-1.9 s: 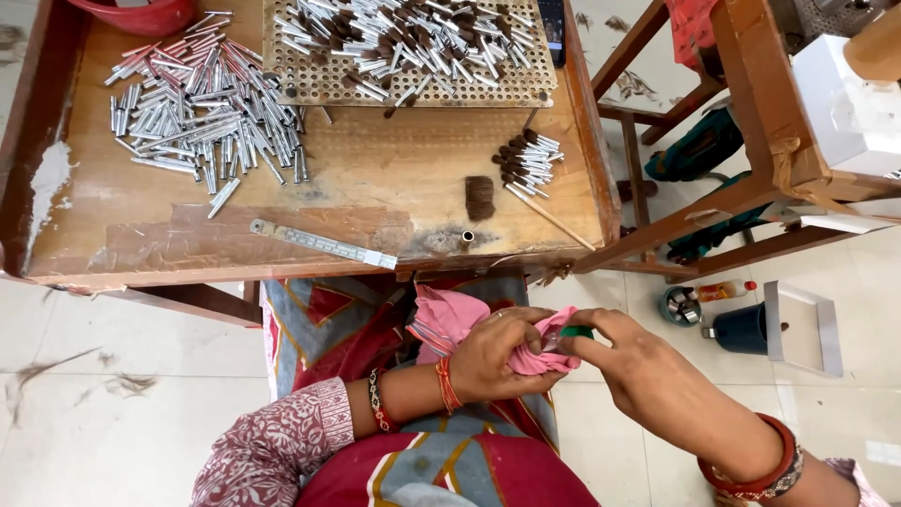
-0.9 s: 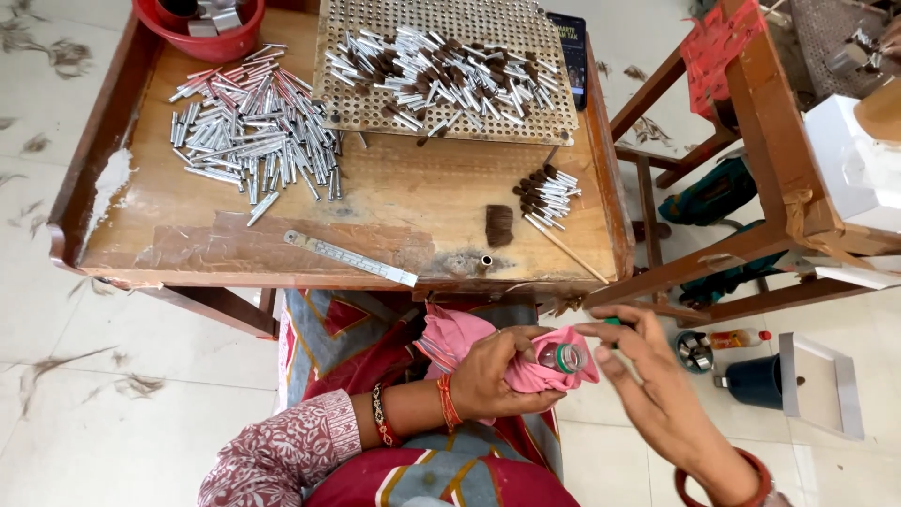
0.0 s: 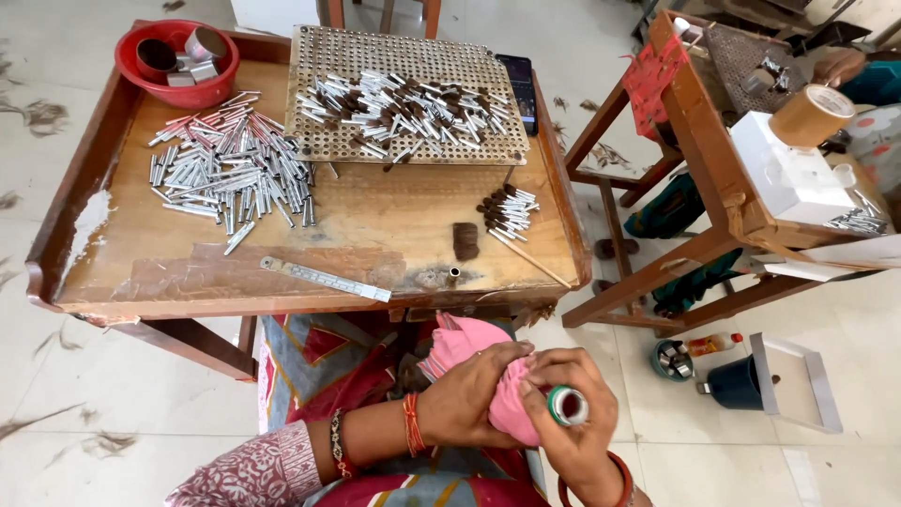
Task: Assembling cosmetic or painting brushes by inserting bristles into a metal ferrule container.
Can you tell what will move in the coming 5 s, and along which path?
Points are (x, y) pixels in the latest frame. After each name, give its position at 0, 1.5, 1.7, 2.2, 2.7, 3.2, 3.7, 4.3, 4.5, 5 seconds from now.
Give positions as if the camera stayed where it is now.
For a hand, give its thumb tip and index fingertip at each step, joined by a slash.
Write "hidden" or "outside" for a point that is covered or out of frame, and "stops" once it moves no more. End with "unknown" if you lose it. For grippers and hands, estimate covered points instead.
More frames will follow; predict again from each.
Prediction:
bottle wrapped in pink cloth: (507, 383) (690, 248) (711, 228) (728, 216) (715, 255) (701, 246) (700, 225) (749, 235) (739, 223) (754, 213)
left hand: (520, 443)/(522, 345) (640, 319)/(709, 238) (663, 313)/(758, 227) (677, 311)/(780, 222) (592, 293)/(711, 210) (605, 275)/(688, 184) (604, 258)/(688, 172) (634, 276)/(735, 193) (639, 270)/(747, 203) (668, 264)/(784, 200)
right hand: (526, 386)/(534, 378) (653, 375)/(652, 368) (670, 364)/(671, 352) (667, 353)/(666, 350) (660, 356)/(713, 381) (712, 338)/(767, 363) (705, 330)/(754, 348) (685, 362)/(732, 399) (665, 351)/(691, 378) (649, 346)/(674, 362)

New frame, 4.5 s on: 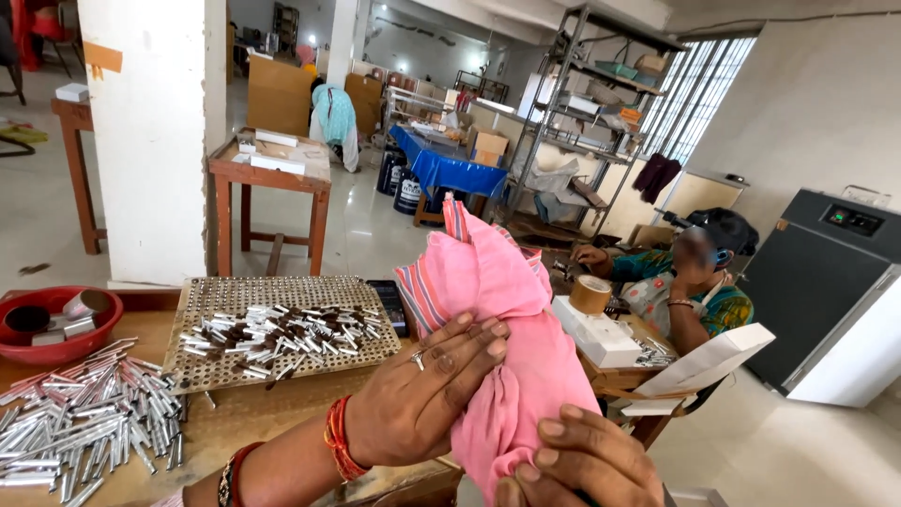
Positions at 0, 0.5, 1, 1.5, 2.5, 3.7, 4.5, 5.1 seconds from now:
bottle wrapped in pink cloth: (512, 355) (521, 349) (527, 347) (504, 368) (510, 365) (532, 363) (489, 443) outside
left hand: (475, 398)/(496, 342) (480, 387)/(501, 337) (485, 387)/(509, 337) (479, 428)/(491, 352) (478, 410)/(498, 341) (494, 402)/(520, 357) outside/(510, 413) outside
right hand: (511, 455)/(525, 467) (515, 465)/(527, 468) (517, 463)/(529, 473) (505, 468)/(528, 466) (505, 449)/(535, 463) (547, 498)/(534, 496) (512, 490)/(552, 488) outside/(527, 462)

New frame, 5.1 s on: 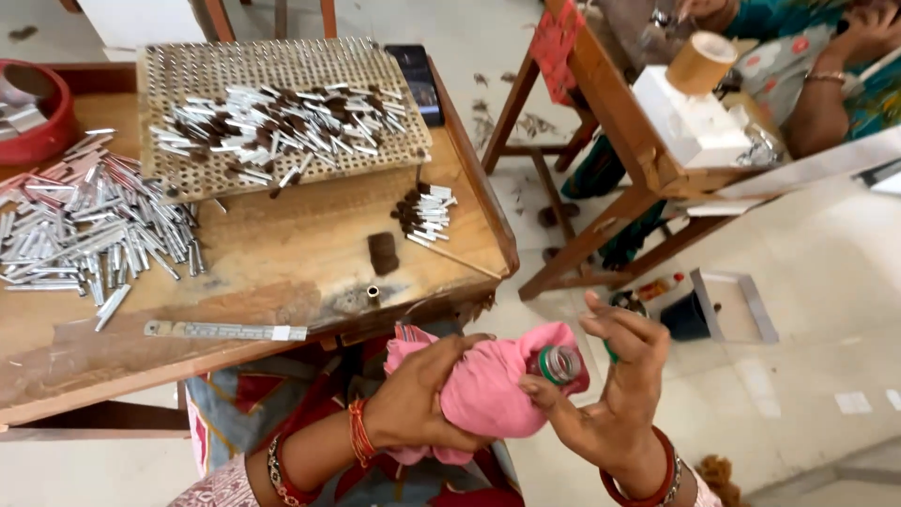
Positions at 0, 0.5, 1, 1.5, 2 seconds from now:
green bottle cap: (612, 348) (531, 352) (556, 360) (561, 374) (572, 384)
right hand: (524, 375)/(591, 315) (516, 380)/(517, 318) (556, 387)/(545, 328) (568, 400)/(553, 353) (575, 405)/(585, 380)

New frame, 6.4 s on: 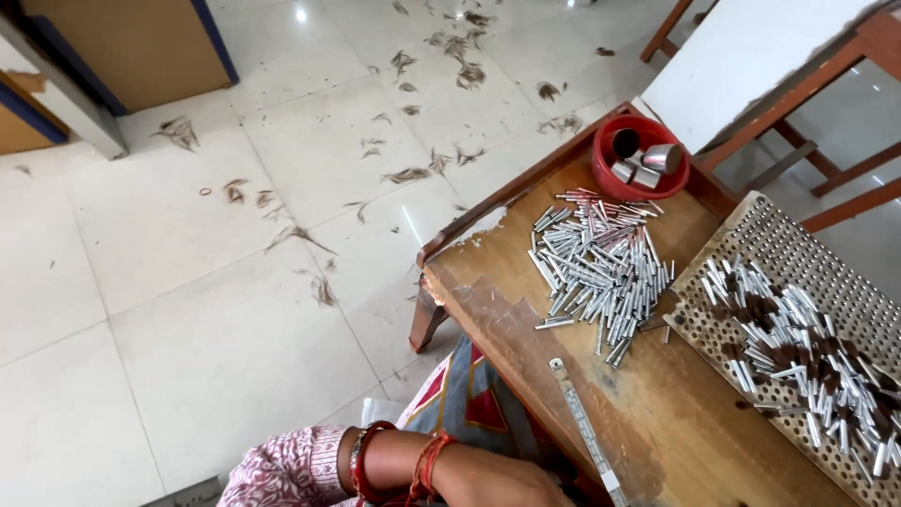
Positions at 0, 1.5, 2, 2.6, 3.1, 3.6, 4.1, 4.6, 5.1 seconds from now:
steel ruler: (587, 430) (595, 387) (571, 402) (536, 382) (589, 372) (590, 357) (607, 366) stops
left hand: outside (594, 447)/(620, 421) (562, 433)/(598, 419) (525, 413)/(557, 396) (570, 401)/(607, 388) (570, 384)/(602, 377) (702, 467)/(716, 457) (691, 492)/(710, 482) outside/(705, 457)

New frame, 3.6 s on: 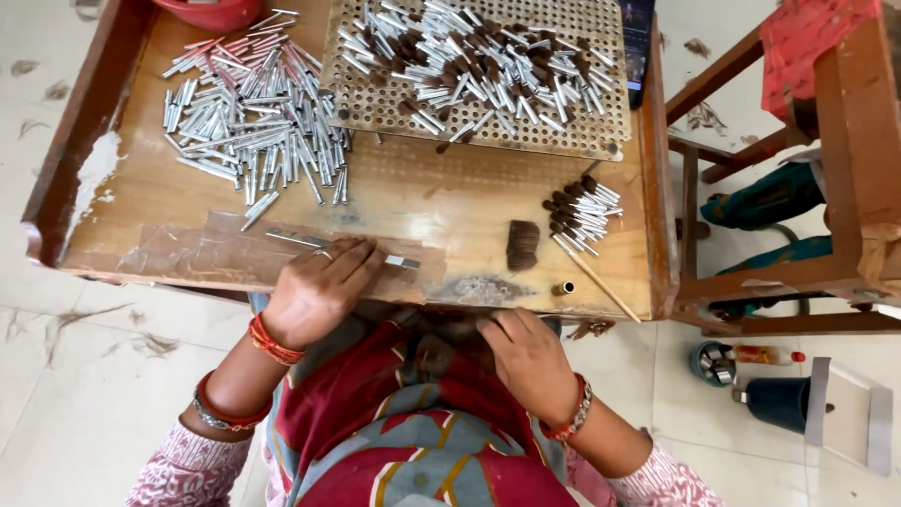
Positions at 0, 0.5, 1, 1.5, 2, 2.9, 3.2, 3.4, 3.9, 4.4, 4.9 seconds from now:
small tuft of brown bristles: hidden hidden hidden hidden hidden hidden hidden hidden (531, 307) (528, 313) (531, 331)
left hand: (361, 278)/(379, 250) (497, 257)/(503, 239) (519, 272)/(526, 252) (507, 298)/(496, 246) (529, 266)/(528, 227) (525, 288)/(542, 237) (530, 293)/(538, 243) (531, 291)/(539, 241) (532, 277)/(542, 229) (497, 293)/(492, 257) (521, 340)/(522, 332)
right hand: (500, 346)/(486, 326) (564, 389)/(574, 382) (569, 300)/(567, 277) (592, 329)/(567, 251) (565, 343)/(534, 315) (544, 313)/(540, 306) (546, 314)/(541, 306) (546, 314)/(540, 306) (549, 320)/(540, 310) (545, 326)/(538, 310) (543, 345)/(543, 329)

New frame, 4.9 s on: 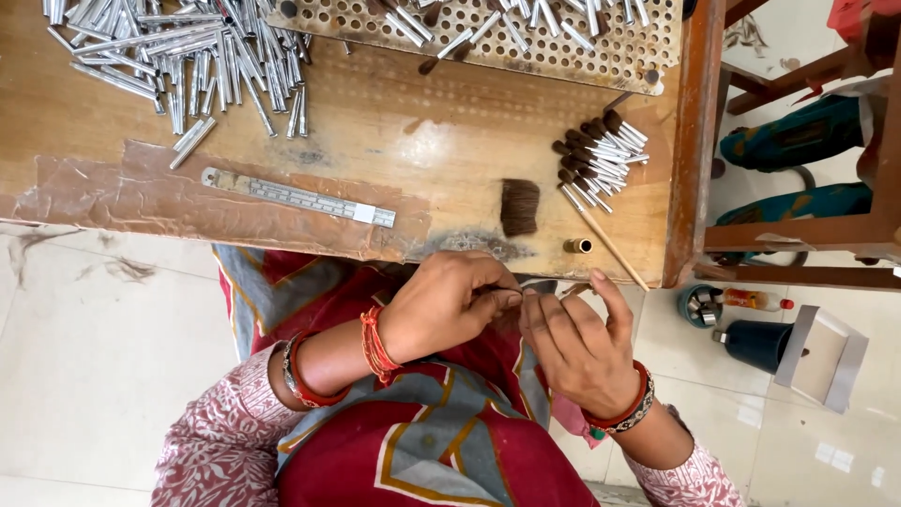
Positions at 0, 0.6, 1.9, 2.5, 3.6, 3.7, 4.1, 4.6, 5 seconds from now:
small brass cup mold: (577, 246) (577, 246) (518, 292) (503, 297) (528, 279) (535, 282) (533, 282) (517, 271) (515, 270)
small tuft of brown bristles: (518, 292) (532, 307) (507, 292) hidden hidden hidden hidden hidden hidden
silver metal ferrule: hidden hidden hidden hidden hidden hidden (359, 142) (336, 151) (333, 129)
silver metal ferrule: hidden hidden hidden hidden hidden hidden hidden (339, 131) (323, 107)
left hand: (506, 302)/(509, 293) (529, 314)/(530, 321) (498, 300)/(507, 280) (495, 309)/(502, 269) (351, 146)/(337, 139) (351, 142)/(336, 134) (347, 148)/(337, 126) (349, 174)/(343, 150) (493, 287)/(481, 257)
right hand: (530, 307)/(532, 291) (538, 325)/(541, 305) (534, 299)/(536, 284) (513, 323)/(524, 283) (529, 281)/(542, 266) (522, 283)/(532, 268) (524, 285)/(533, 267) (513, 275)/(518, 255) (513, 280)/(515, 256)

